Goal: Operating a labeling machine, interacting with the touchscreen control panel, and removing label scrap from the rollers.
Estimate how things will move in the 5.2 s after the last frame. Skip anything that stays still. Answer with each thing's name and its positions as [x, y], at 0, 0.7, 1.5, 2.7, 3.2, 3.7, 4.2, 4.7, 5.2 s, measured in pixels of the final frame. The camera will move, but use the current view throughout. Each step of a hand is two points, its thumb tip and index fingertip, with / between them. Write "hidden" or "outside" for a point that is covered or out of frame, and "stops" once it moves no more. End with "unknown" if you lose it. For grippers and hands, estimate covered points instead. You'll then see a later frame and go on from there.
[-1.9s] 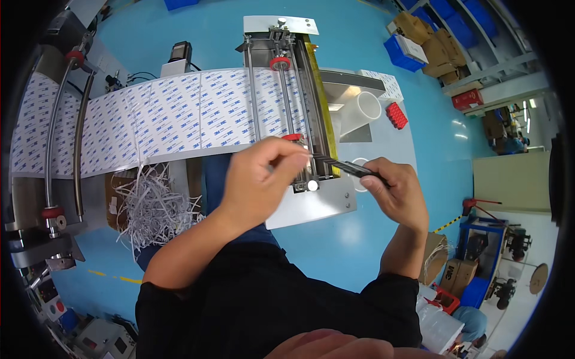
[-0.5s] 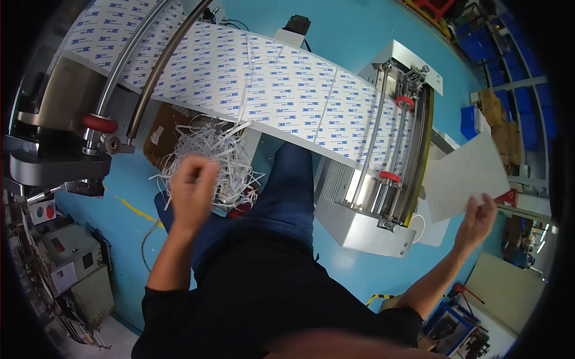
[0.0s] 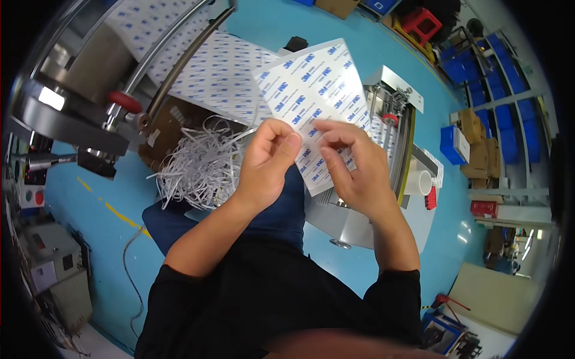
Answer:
cut 3M label sheet: [313, 103] [334, 109] [423, 164] [415, 177] hidden hidden hidden hidden hidden
tangled bundle of white scrap strips: [203, 165] [203, 165] [221, 169] [219, 169] [222, 170] [209, 174] [207, 168] [208, 150] [208, 159]
left hand: [292, 135]/[293, 137] [271, 149]/[270, 149] [210, 168]/[210, 153] [183, 151]/[179, 154] [196, 159]/[192, 160] [178, 163]/[175, 160] [204, 192]/[181, 175] [190, 156]/[190, 149] [147, 173]/[147, 160]
right hand: [332, 148]/[339, 125] [350, 147]/[358, 125] [430, 186]/[436, 172] [410, 190]/[413, 187] [275, 217]/[272, 214] [265, 195]/[266, 192] [215, 153]/[223, 137] [240, 147]/[242, 134] [246, 158]/[249, 142]

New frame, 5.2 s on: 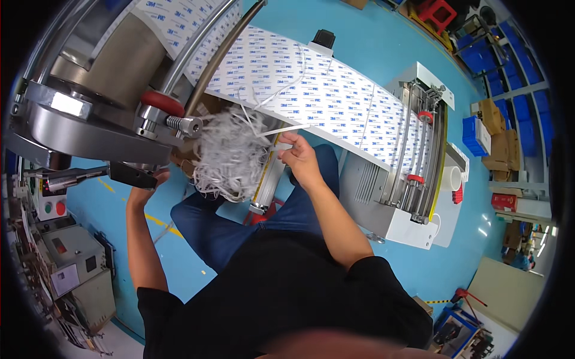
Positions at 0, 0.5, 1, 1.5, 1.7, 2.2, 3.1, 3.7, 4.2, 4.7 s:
long white edge-trim strip: [286, 129] [298, 126] [289, 126] [287, 132] [283, 133] [280, 136] [273, 133] [272, 146] [268, 145] [267, 158]
thin translucent trim strip: [279, 92] [279, 92] [279, 92] [279, 92] [279, 92] [272, 99] [209, 114] [272, 78] [233, 85] [200, 115]
left hand: [166, 175]/[165, 160] [84, 200]/[79, 208] [50, 205]/[51, 214] [200, 151]/[190, 141] [242, 133]/[221, 119] [255, 121]/[258, 130] [177, 151]/[185, 152] [262, 103]/[245, 78] [226, 101]/[224, 108] [177, 138]/[179, 146]
right hand: [280, 154]/[282, 137] [275, 119]/[274, 113] [259, 123]/[264, 113] [265, 150]/[269, 133] [264, 156]/[268, 140] [264, 155]/[267, 146] [255, 142]/[243, 138] [254, 164]/[245, 163] [250, 160]/[242, 159] [235, 184]/[229, 177]

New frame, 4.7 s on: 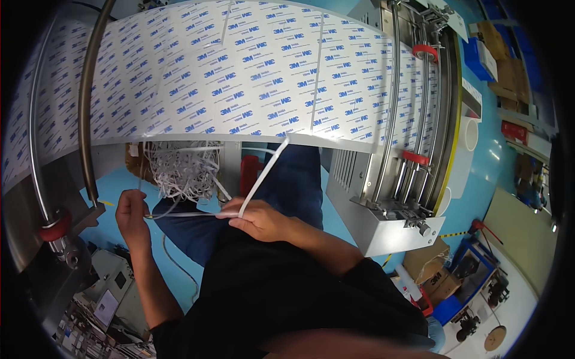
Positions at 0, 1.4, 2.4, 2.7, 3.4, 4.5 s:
long white edge-trim strip: [262, 177] [249, 161] [250, 164] [249, 167] [239, 162] [242, 137]
thin translucent trim strip: [146, 144] [151, 159] [163, 135] [176, 122] [135, 210] [166, 105]
left hand: [135, 192]/[142, 197] [136, 217]/[140, 222] [125, 210]/[126, 207] [139, 203]/[141, 203] [127, 238]/[137, 242] [156, 146]/[173, 149]
right hand: [231, 223]/[220, 215] [252, 195]/[243, 177] [226, 185]/[215, 181] [232, 185]/[222, 174] [175, 197]/[164, 150] [212, 195]/[201, 166]

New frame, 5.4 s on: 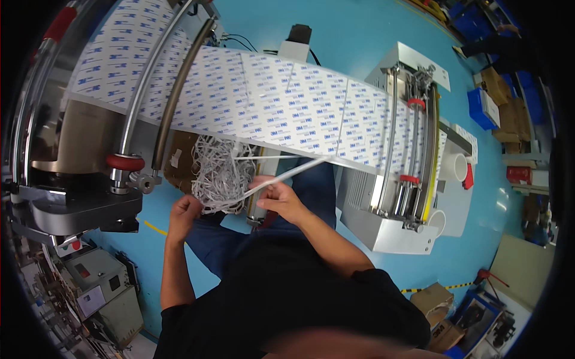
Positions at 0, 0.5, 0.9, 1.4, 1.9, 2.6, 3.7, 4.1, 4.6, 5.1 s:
long white edge-trim strip: [286, 175] [289, 163] [301, 161] [295, 177] [263, 172] [260, 182] [231, 165] [248, 165] [262, 165] [262, 165]
thin translucent trim strip: [229, 144] [224, 144] [260, 120] [253, 130] [211, 139] [218, 145] [192, 141] [215, 111] [206, 116] [186, 127]
left hand: [198, 199]/[198, 208] [177, 194]/[180, 194] [230, 159]/[219, 149] [247, 153]/[254, 162] [187, 183]/[188, 193] [188, 189]/[188, 193] [156, 194]/[163, 196] [175, 171]/[168, 162] [200, 131]/[208, 139] [177, 138]/[182, 150]
right hand: [260, 203]/[256, 181] [266, 198]/[262, 165] [274, 182]/[266, 168] [253, 208]/[248, 207] [241, 196]/[236, 183] [256, 189]/[256, 175] [206, 169]/[201, 152] [213, 176]/[209, 168] [369, 237]/[369, 218] [404, 141]/[398, 139]

